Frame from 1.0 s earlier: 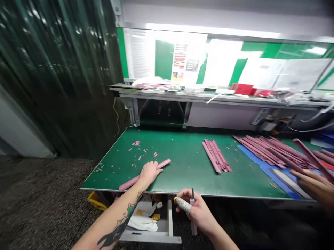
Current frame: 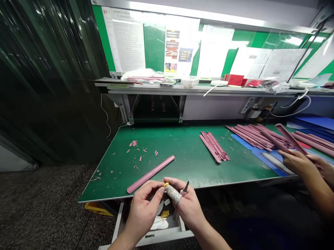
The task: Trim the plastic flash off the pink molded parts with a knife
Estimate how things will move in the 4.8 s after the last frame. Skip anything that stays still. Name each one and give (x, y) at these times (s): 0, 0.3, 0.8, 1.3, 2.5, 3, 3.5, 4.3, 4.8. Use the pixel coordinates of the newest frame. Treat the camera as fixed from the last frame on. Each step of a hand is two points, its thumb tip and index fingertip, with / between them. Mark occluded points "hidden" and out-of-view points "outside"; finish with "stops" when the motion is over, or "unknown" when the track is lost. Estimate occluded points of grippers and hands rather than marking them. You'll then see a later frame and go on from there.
pink-handled trimming knife: (183, 194) (177, 192) (174, 203) (168, 182) hidden hidden (171, 199) (187, 191) (188, 170)
yellow rubber finger cap: (166, 185) (154, 173) (169, 180) hidden hidden hidden hidden hidden hidden
yellow rubber finger cap: hidden hidden hidden hidden hidden hidden hidden (168, 187) (172, 163)
left hand: (164, 190)/(167, 188) (153, 176)/(154, 179) (172, 191)/(175, 190) (168, 171)/(168, 169) unknown
right hand: (166, 187)/(165, 181) (168, 177)/(167, 170) (174, 176)/(175, 177) (165, 160)/(167, 163) unknown

